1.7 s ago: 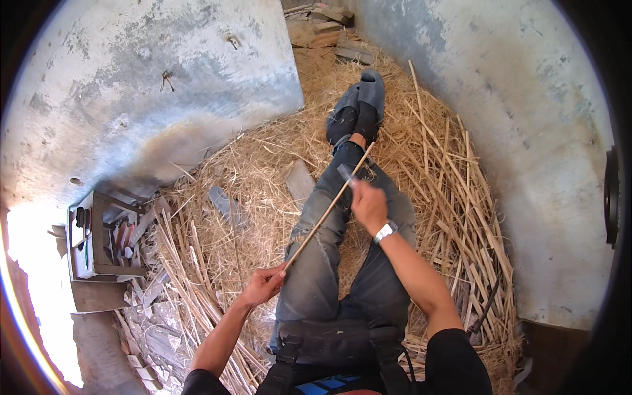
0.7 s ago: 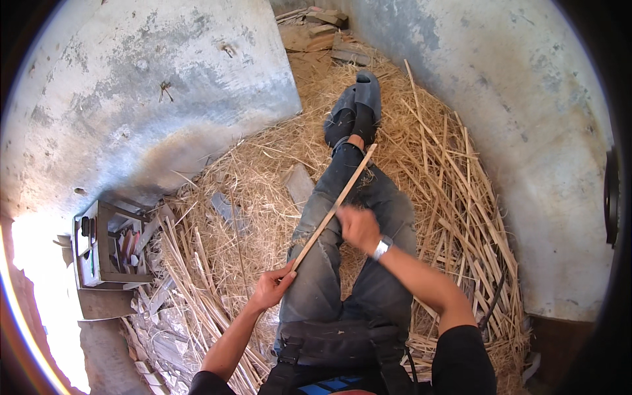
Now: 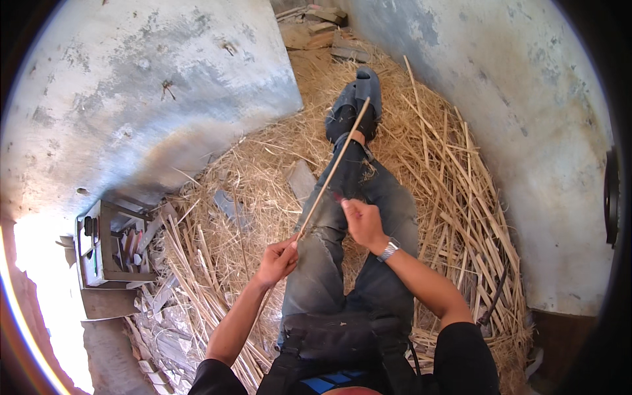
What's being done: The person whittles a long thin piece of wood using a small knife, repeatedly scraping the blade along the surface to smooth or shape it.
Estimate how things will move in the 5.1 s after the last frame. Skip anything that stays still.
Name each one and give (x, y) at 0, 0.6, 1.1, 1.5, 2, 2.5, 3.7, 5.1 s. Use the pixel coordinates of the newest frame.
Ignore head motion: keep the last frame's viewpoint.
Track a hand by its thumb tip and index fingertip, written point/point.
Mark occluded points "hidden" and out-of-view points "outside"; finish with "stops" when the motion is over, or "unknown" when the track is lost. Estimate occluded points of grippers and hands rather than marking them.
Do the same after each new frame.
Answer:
long thin wooden strip: (315, 206) (281, 153) (279, 157) (290, 163) (310, 226) (311, 228) (318, 210) (322, 220)
small knife with pink handle: (340, 198) hidden hidden hidden (358, 164) (350, 168) (314, 232) (362, 162)
left hand: (295, 243)/(302, 236) (264, 168)/(282, 166) (264, 170)/(283, 166) (265, 198)/(282, 192) (291, 255)/(301, 249) (293, 256)/(301, 249) (300, 232)/(316, 234) (304, 258)/(302, 240)
right hand: (341, 209)/(347, 217) (274, 355)/(274, 349) (282, 392)/(279, 379) (304, 249)/(303, 248) (361, 167)/(369, 179) (352, 172)/(358, 183) (322, 232)/(330, 243) (369, 177)/(370, 166)

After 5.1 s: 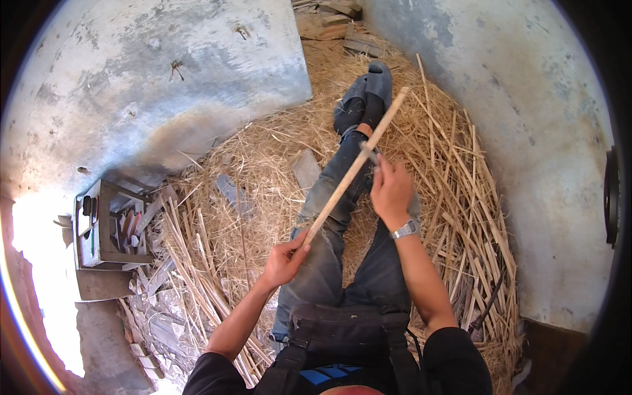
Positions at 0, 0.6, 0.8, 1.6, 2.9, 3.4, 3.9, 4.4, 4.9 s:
long thin wooden strip: (327, 210) (319, 212) (318, 214) (322, 211) (324, 208) (318, 218) (319, 219) (327, 211) (325, 190)
small knife with pink handle: (371, 155) (357, 159) (333, 184) (312, 229) (325, 213) (367, 152) (342, 191) (361, 170) (353, 182)
left hand: (306, 248)/(304, 230) (299, 248)/(303, 237) (302, 245)/(307, 236) (302, 236)/(312, 232) (287, 254)/(300, 251) (278, 270)/(285, 260) (289, 263)/(297, 256) (306, 246)/(310, 235) (307, 229)/(313, 216)
right hand: (377, 170)/(378, 159) (361, 165)/(364, 175) (342, 186)/(343, 195) (321, 227)/(329, 236) (335, 212)/(344, 221) (369, 158)/(370, 169) (348, 194)/(354, 209) (360, 178)/(362, 190) (347, 189)/(349, 196)

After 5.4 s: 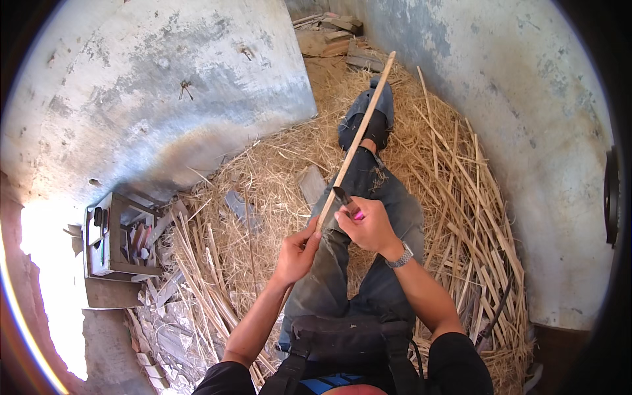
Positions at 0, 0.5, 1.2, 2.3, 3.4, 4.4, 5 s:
long thin wooden strip: (334, 193) (344, 186) (354, 205) (325, 210) (323, 222) (315, 222) (309, 242)
small knife with pink handle: (348, 202) (356, 201) (391, 169) (318, 230) (383, 131) (318, 228) (323, 208)
left hand: (320, 234)/(319, 219) (327, 220)/(335, 206) (315, 252)/(333, 243) (316, 243)/(319, 223) (303, 273)/(309, 248) (308, 248)/(312, 221) (305, 258)/(310, 231)
right hand: (342, 208)/(351, 213) (342, 215)/(350, 209) (364, 182)/(371, 174) (326, 229)/(346, 234) (389, 133)/(391, 154) (322, 231)/(345, 234) (325, 207)/(349, 207)

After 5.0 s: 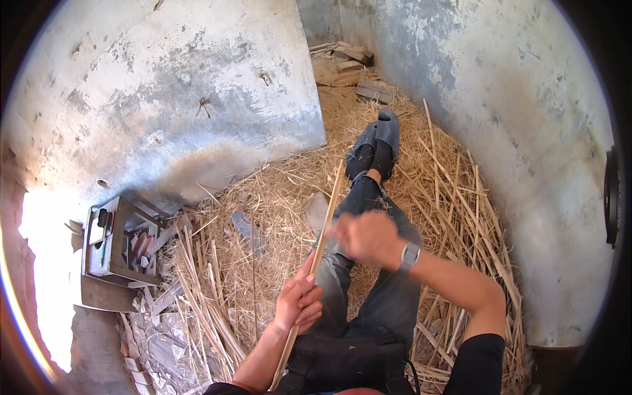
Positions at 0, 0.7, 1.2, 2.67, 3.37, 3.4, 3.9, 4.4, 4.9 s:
long thin wooden strip: (316, 263) (321, 262) (334, 267) (322, 274) (331, 262) (331, 262) (334, 260) (335, 262) (328, 258)
small knife with pink handle: (331, 232) (341, 229) (407, 164) (336, 240) (345, 225) (344, 226) (374, 167) (371, 171) (352, 200)
left hand: (312, 277)/(317, 253) (308, 282)/(320, 258) (327, 290)/(328, 257) (328, 292)/(318, 259) (334, 282)/(327, 252) (334, 282)/(326, 252) (325, 284)/(335, 259) (324, 283)/(333, 259) (323, 273)/(330, 250)
right hand: (333, 231)/(354, 232) (350, 222)/(367, 221) (412, 172)/(403, 188) (341, 246)/(354, 251) (340, 239)/(353, 243) (340, 240)/(352, 245) (383, 174)/(387, 191) (373, 184)/(377, 195) (348, 212)/(353, 215)

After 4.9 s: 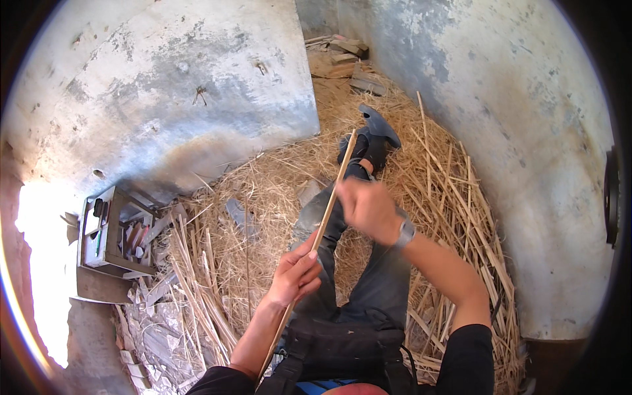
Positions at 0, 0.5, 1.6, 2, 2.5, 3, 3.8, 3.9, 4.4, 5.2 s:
long thin wooden strip: (319, 238) (314, 240) (314, 233) (318, 242) (321, 243) (312, 239) (308, 231) (305, 233) (309, 237) (310, 241)
small knife with pink handle: (342, 181) (325, 208) (337, 190) (377, 143) (351, 159) (329, 183) (318, 215) (319, 210) (328, 184) (343, 142)
left hand: (314, 252)/(321, 231) (315, 254)/(320, 231) (310, 254)/(314, 228) (313, 269)/(317, 240) (319, 269)/(319, 242) (314, 266)/(314, 239) (311, 257)/(308, 229) (309, 257)/(308, 228) (307, 254)/(311, 230) (302, 254)/(313, 233)
right hand: (338, 191)/(343, 196) (338, 203)/(350, 211) (319, 212)/(339, 207) (351, 151)/(367, 164) (359, 160)/(362, 173) (347, 176)/(348, 186) (332, 203)/(338, 212) (337, 189)/(342, 202) (329, 193)/(331, 197) (333, 152)/(356, 166)

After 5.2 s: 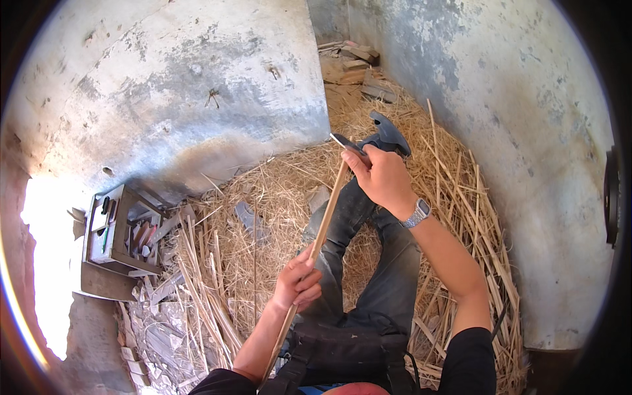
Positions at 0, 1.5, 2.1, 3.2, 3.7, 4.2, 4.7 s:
long thin wooden strip: (317, 247) (312, 242) (317, 244) (318, 242) (312, 234) (322, 243) (315, 256)
small knife with pink handle: (352, 149) (333, 167) (359, 130) hidden (326, 214) (352, 185) (371, 194)
left hand: (309, 259)/(320, 239) (311, 259)/(312, 232) (313, 265)/(318, 238) (321, 265)/(317, 236) (316, 255)/(316, 228) (320, 267)/(319, 239) (283, 295)/(284, 282)
right hand: (342, 159)/(364, 173) (337, 177)/(343, 191) (340, 144)/(364, 158) (344, 168)/(348, 175) (333, 216)/(338, 222) (348, 196)/(355, 201) (372, 200)/(375, 210)

